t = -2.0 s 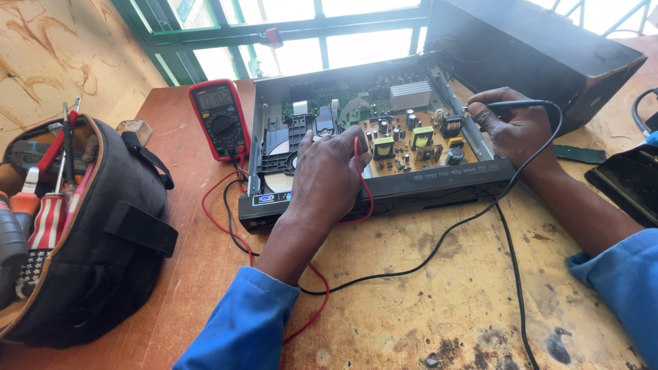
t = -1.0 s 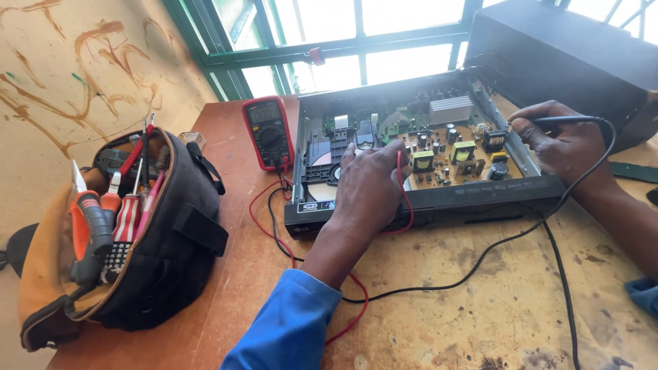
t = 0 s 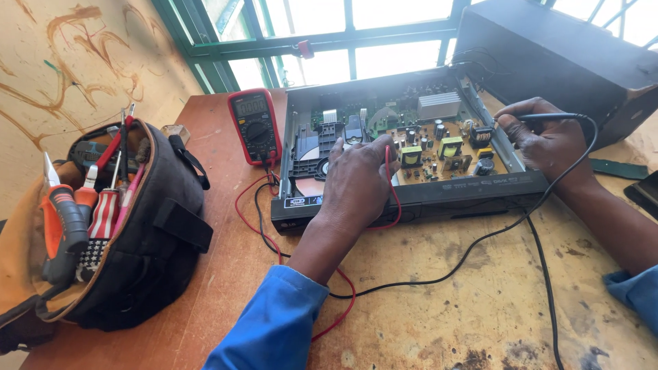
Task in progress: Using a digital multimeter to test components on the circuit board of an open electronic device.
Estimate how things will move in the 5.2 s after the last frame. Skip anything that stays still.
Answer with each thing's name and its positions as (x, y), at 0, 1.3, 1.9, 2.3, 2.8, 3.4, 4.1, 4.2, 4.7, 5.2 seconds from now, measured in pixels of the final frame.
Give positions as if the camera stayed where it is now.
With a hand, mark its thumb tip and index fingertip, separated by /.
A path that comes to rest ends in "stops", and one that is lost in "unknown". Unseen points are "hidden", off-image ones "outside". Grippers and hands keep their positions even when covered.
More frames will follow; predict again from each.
left hand: (395, 161)/(394, 157) (395, 161)/(391, 164) (396, 163)/(390, 166) (396, 163)/(391, 164) (395, 160)/(392, 164) (395, 162)/(392, 162) (396, 162)/(390, 167) stops

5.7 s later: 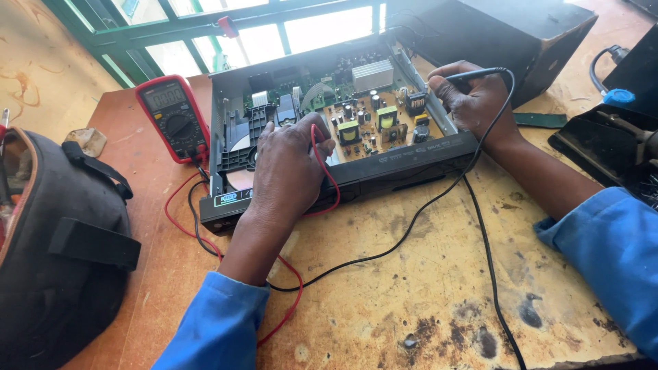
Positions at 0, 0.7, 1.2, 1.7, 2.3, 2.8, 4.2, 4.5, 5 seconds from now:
right hand: (431, 79)/(429, 82) (448, 73)/(435, 75) (446, 72)/(435, 78) stops

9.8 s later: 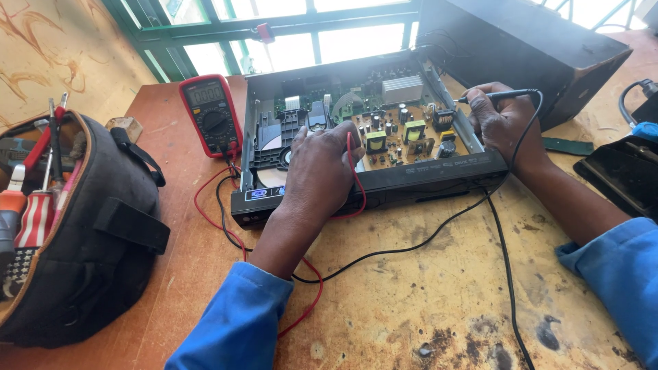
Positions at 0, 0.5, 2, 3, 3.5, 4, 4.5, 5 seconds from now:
black multimeter probe: (496, 96) (497, 96) (493, 98) (496, 95) (505, 74) (427, 49) (420, 64) (421, 65)
red multimeter probe: (349, 141) (350, 141) (354, 143) (354, 142) (356, 144) (365, 143) stops
left hand: (360, 150)/(355, 153) (360, 150)/(355, 153) (361, 151)/(358, 148) (364, 150)/(358, 143) (361, 152)/(360, 153) (360, 151)/(364, 149) (356, 152)/(368, 130) (356, 153)/(367, 136)
right hand: (474, 91)/(464, 102) (474, 91)/(464, 102) (471, 94)/(465, 103) (474, 90)/(467, 92) (479, 72)/(471, 76) (409, 48)/(408, 60) (405, 67)/(405, 77) (408, 72)/(407, 80)

